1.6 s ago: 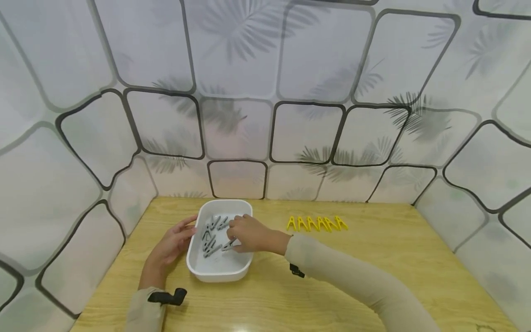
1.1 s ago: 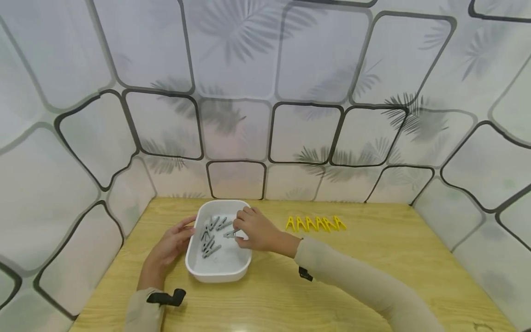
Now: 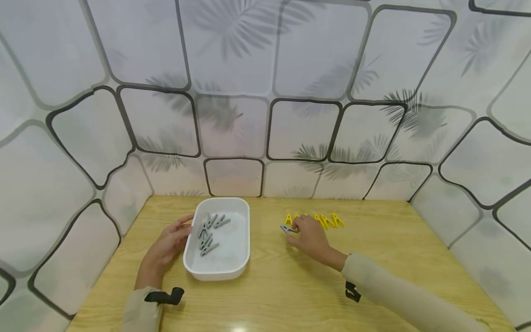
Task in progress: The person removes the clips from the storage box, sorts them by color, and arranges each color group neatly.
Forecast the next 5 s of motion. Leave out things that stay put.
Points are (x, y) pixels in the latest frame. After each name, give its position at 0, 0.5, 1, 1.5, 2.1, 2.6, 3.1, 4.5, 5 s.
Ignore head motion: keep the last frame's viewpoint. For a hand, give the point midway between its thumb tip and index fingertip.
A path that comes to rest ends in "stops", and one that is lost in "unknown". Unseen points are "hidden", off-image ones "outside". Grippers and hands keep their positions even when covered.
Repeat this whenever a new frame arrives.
right hand: (291, 233) (297, 239) (289, 241) (288, 245) (282, 233) (268, 221) (235, 217) (213, 247) (213, 248)

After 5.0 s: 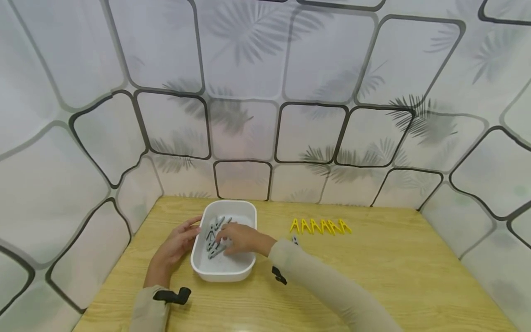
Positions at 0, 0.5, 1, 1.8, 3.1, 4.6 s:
gray clothespin: (217, 251) (217, 252) (219, 249) (223, 227) (305, 216) (307, 239)
right hand: (221, 248) (221, 249) (223, 247) (228, 227) (309, 221) (309, 246)

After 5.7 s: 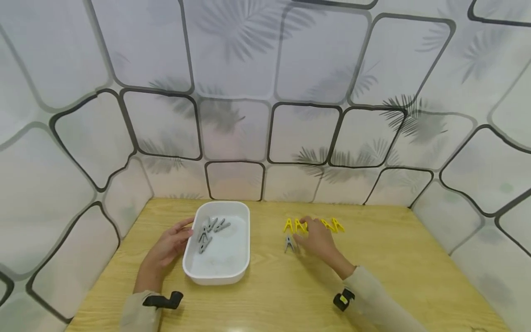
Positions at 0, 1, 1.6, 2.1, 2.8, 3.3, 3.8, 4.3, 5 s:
gray clothespin: (222, 226) (222, 226) (222, 226) (222, 225) (223, 229) (225, 233) (226, 230) (233, 219) (267, 212)
right hand: (296, 228) (226, 217) (225, 220) (226, 224) (229, 227) (233, 229) (233, 231) (239, 221) (272, 216)

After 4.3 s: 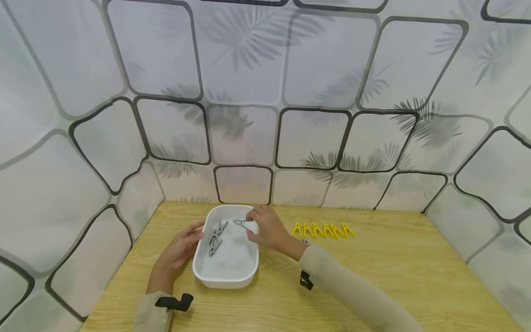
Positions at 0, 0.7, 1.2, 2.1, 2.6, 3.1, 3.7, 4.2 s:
gray clothespin: (241, 223) (275, 216) (302, 220) (317, 238) (318, 241) stops
right hand: (247, 225) (280, 220) (305, 224) (321, 242) (322, 246) (319, 249) stops

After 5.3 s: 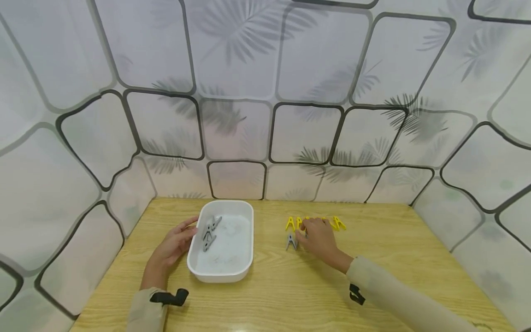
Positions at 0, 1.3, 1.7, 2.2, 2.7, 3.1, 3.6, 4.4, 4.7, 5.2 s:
gray clothespin: (209, 243) (209, 243) (209, 243) (209, 243) (209, 243) (207, 244) (210, 248) (210, 254) (210, 254) (211, 247)
right hand: (299, 231) (218, 224) (211, 232) (210, 238) (210, 240) (210, 239) (212, 240) (216, 250) (215, 251) (215, 242)

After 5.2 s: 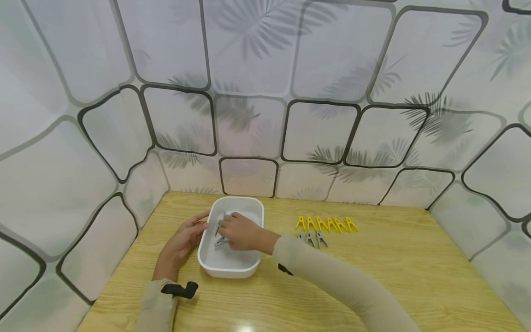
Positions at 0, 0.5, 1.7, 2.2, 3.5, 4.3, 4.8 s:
gray clothespin: (222, 243) (228, 233) (263, 219) (295, 219) (333, 227) (333, 235) (333, 237)
right hand: (225, 238) (234, 232) (268, 219) (298, 221) (336, 230) (337, 238) (336, 240)

